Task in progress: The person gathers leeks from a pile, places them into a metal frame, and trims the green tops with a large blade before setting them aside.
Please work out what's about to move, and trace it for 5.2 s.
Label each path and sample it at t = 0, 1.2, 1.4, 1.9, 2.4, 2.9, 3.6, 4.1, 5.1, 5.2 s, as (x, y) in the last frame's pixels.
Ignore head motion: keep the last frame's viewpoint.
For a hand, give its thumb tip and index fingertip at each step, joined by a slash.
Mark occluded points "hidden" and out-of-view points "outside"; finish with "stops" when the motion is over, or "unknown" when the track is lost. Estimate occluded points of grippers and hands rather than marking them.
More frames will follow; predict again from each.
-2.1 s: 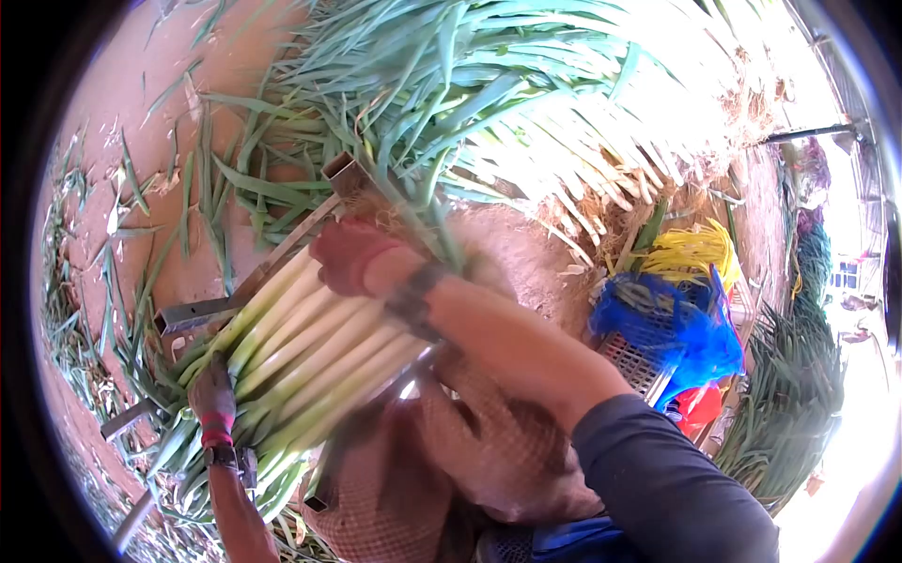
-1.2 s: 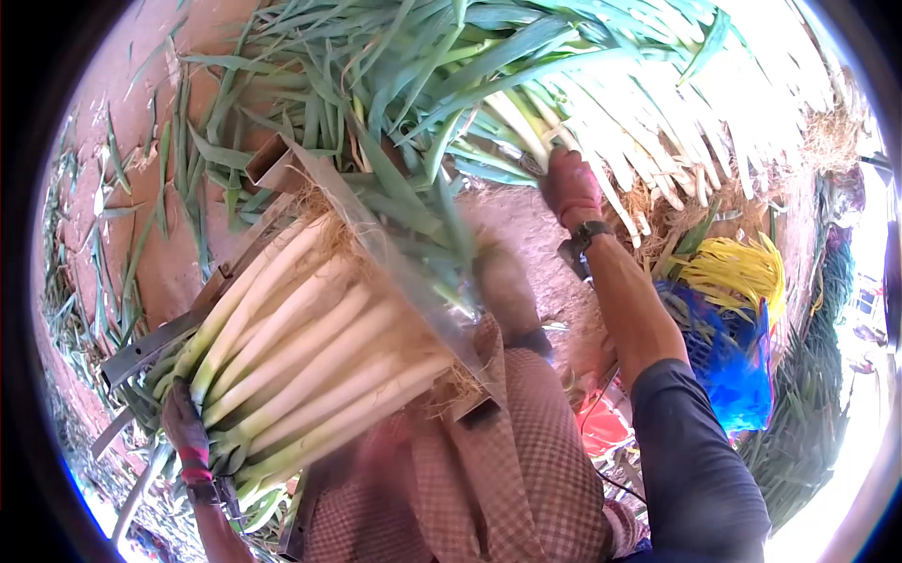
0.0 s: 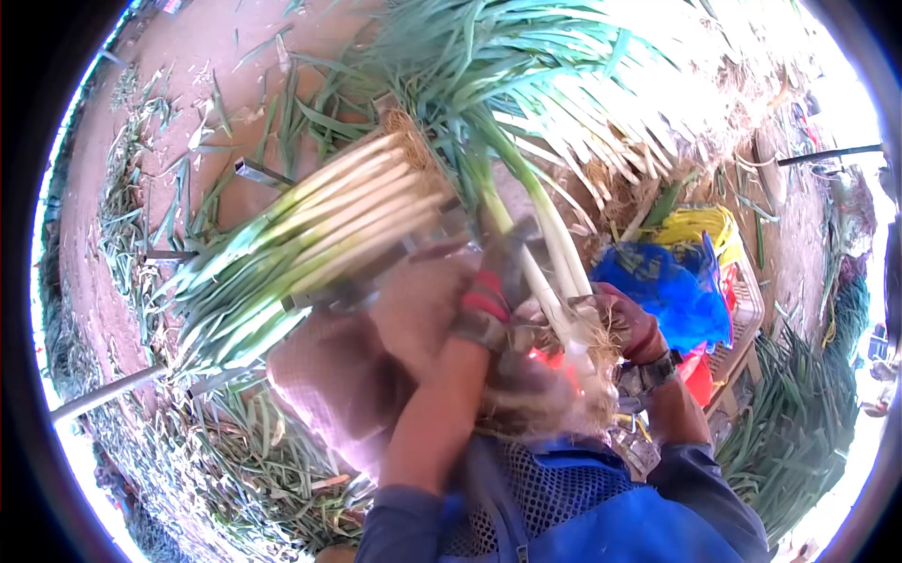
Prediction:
small bunch of leeks: (516, 197) (496, 234) (297, 198) (301, 267) (287, 264) (303, 230) stops
small bunch of leeks: hidden hidden hidden hidden hidden hidden (483, 127) (484, 144) (518, 141) (527, 138)
left hand: (533, 212)/(543, 217) (392, 124)/(426, 98) (143, 198)/(169, 144) (272, 316)/(257, 304) (243, 336)/(252, 331) (284, 264)/(276, 264) stops
right hand: (575, 328)/(565, 303) (606, 457)/(607, 374) (550, 341)/(544, 240) (397, 230)/(378, 206) (357, 213)/(355, 197) (367, 208)/(375, 203) (517, 164)/(520, 161) (525, 169)/(527, 164) (552, 176)/(564, 166) (558, 166)/(571, 154)

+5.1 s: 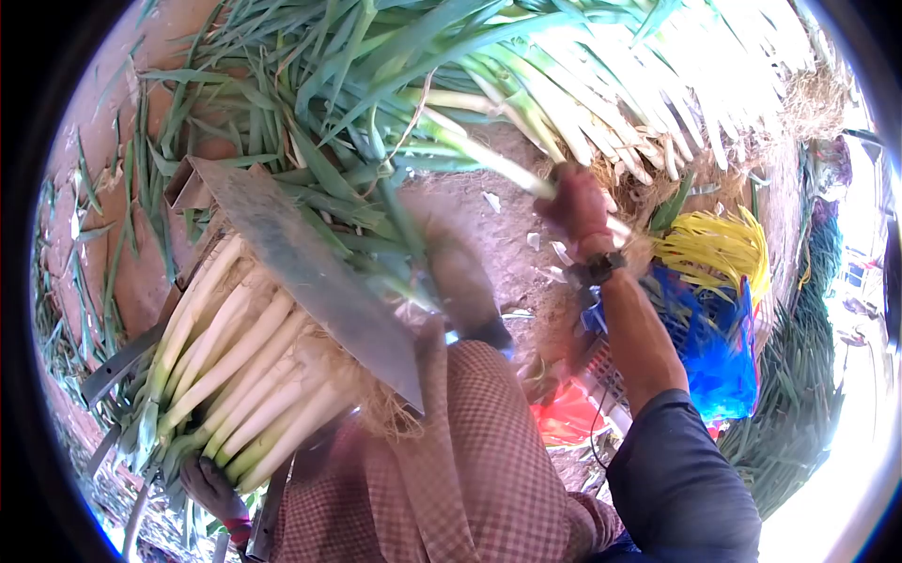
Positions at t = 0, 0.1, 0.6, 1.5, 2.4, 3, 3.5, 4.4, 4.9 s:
small bunch of leeks: (476, 141) (491, 134) (471, 165) (566, 533) (147, 519) (194, 372) (182, 362) stops
small bunch of leeks: hidden hidden hidden hidden hidden hidden (481, 71) (527, 87) (464, 117)
left hand: (203, 457)/(192, 447) (203, 457)/(192, 447) (200, 454)/(191, 446) outside/(599, 515) unknown
right hand: (539, 199)/(556, 179) (547, 182)/(568, 159) (510, 238)/(523, 215) outside outside/(130, 525) (238, 394)/(205, 355) (445, 164)/(458, 123) (565, 144)/(587, 105) (506, 220)/(527, 189)

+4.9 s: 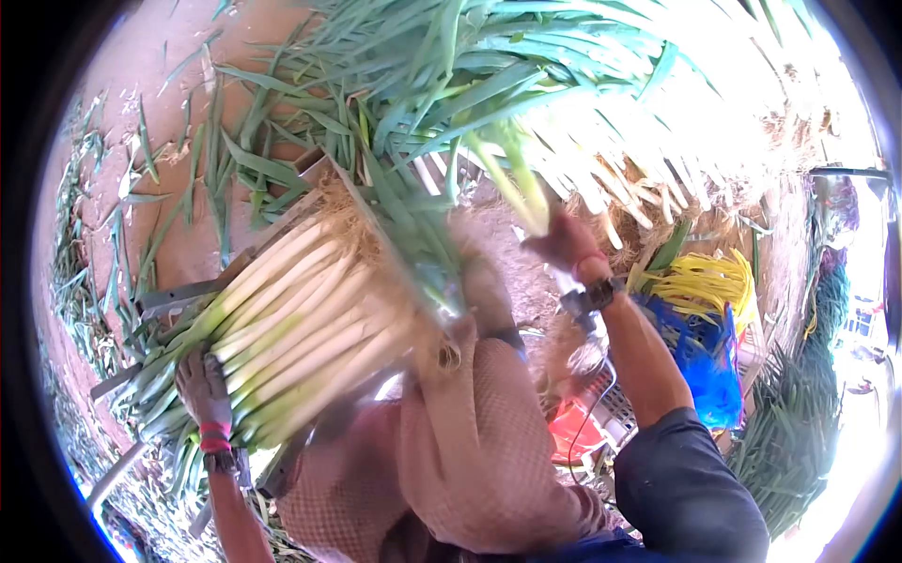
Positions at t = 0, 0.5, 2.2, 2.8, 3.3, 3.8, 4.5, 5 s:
small bunch of leeks: (505, 162) (537, 378) outside (185, 321) (221, 303) (229, 296) stops
small bunch of leeks: hidden hidden hidden hidden hidden (504, 114) (535, 137) (562, 223)
left hand: (211, 356)/(197, 341) (415, 461)/(432, 379) unknown
right hand: (529, 240)/(546, 220) (570, 479)/(559, 461) outside (293, 246)/(282, 223) (279, 237)/(285, 228) (421, 171)/(421, 151) (561, 190)/(567, 186) (601, 348)/(581, 339)

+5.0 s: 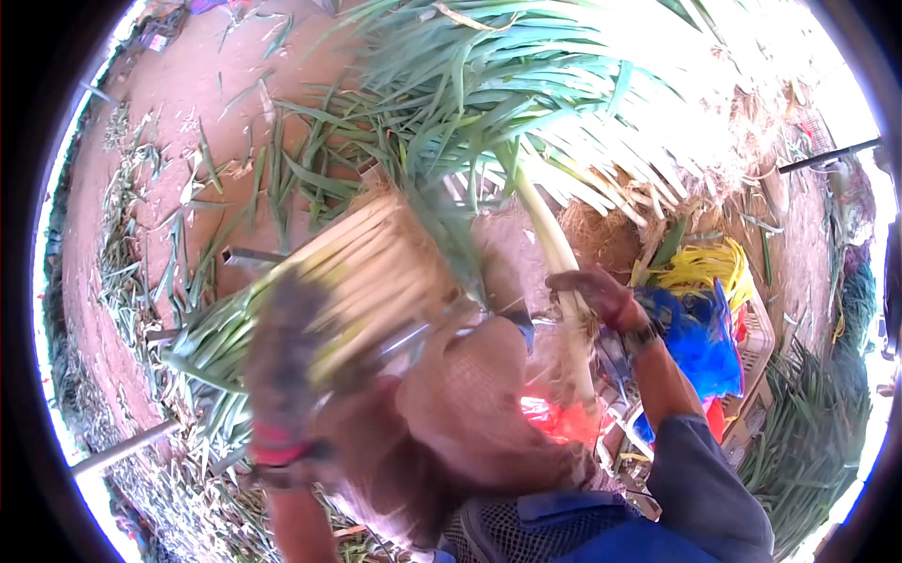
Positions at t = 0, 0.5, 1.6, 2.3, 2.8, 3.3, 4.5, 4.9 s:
small bunch of leeks: (528, 194) (563, 325) (611, 384) (186, 431) (251, 283) (290, 268) (263, 276) (263, 276)
small bunch of leeks: hidden hidden hidden hidden hidden hidden (495, 205) (520, 272)
left hand: (290, 326)/(297, 271) (577, 328)/(589, 330) (628, 348)/(627, 346) unknown
right hand: (568, 283)/(556, 281) (622, 461)/(603, 433) (626, 528)/(667, 469) (416, 477)/(384, 432) (341, 226)/(337, 214) (344, 217)/(345, 211) (523, 276)/(522, 271) (556, 384)/(557, 374)

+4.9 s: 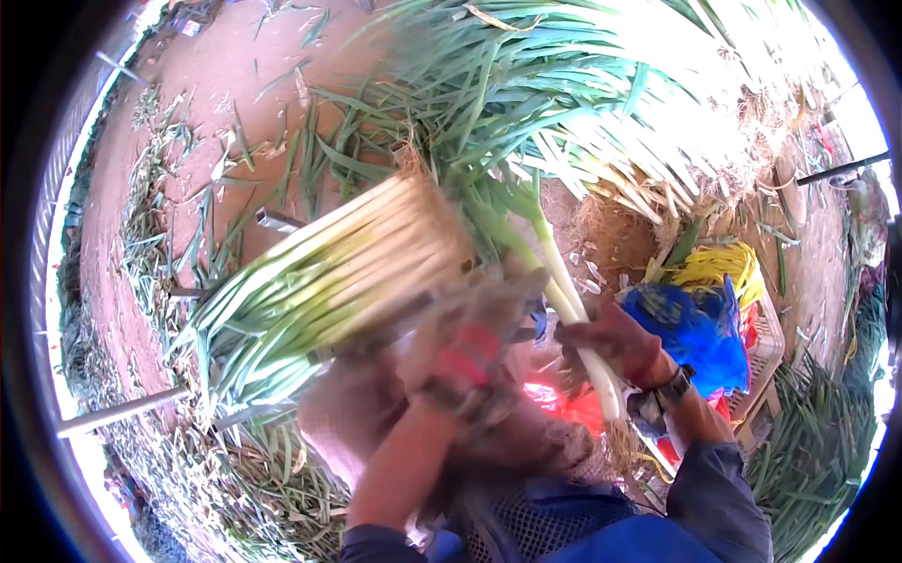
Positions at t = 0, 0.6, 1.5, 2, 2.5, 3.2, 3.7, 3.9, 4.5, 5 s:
small bunch of leeks: (533, 239) (540, 296) (318, 334) (321, 330) (342, 318) (349, 322) (349, 322) (349, 322) hidden hidden
small bunch of leeks: hidden hidden hidden hidden hidden (544, 145) (539, 150) (527, 152) (525, 234) (568, 310)
left hand: (535, 284)/(524, 270) (566, 289)/(568, 285) (258, 375)/(270, 370) (304, 330)/(291, 316) (313, 321)/(307, 317) (309, 314)/(305, 315) (308, 316)/(305, 316) (310, 313)/(306, 314) (395, 341)/(391, 287) (557, 328)/(555, 344)
right hand: (561, 342)/(563, 336) (570, 439)/(566, 407) (405, 291)/(375, 272) (412, 292)/(386, 269) (415, 289)/(396, 273) (557, 177)/(572, 166) (549, 183)/(559, 174) (536, 185)/(547, 179) (578, 325)/(564, 293) (623, 377)/(614, 358)

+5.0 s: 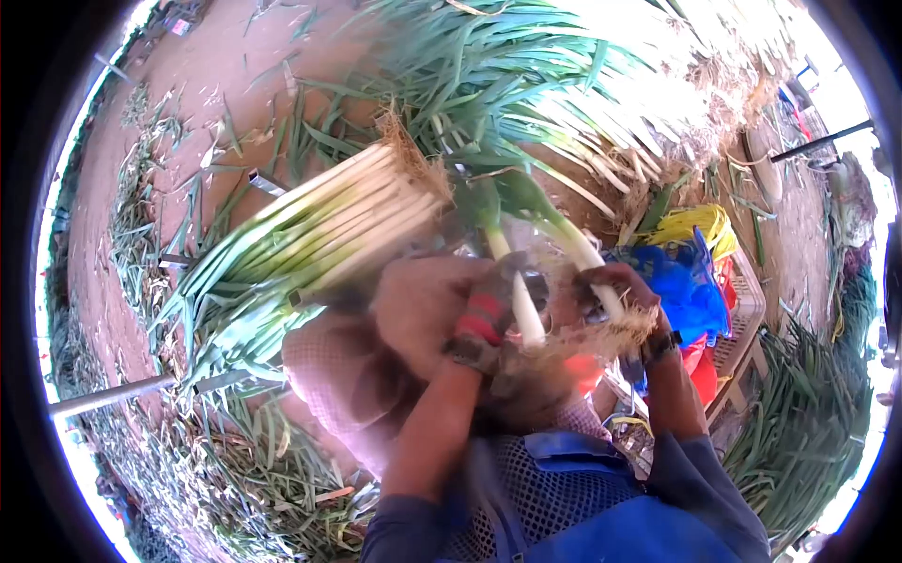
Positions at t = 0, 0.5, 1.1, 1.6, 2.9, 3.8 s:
small bunch of leeks: (533, 232) (559, 233) (557, 241) (553, 238) (557, 229) (505, 194)
left hand: (525, 253)/(524, 270) (527, 254)/(523, 267) (533, 251)/(541, 265) (523, 257)/(526, 265) (587, 254)/(582, 270) (435, 143)/(450, 122)
right hand: (592, 293)/(581, 277) (632, 294)/(624, 266) (609, 303)/(612, 254) (639, 327)/(631, 266) (574, 318)/(583, 265) (625, 379)/(634, 284)

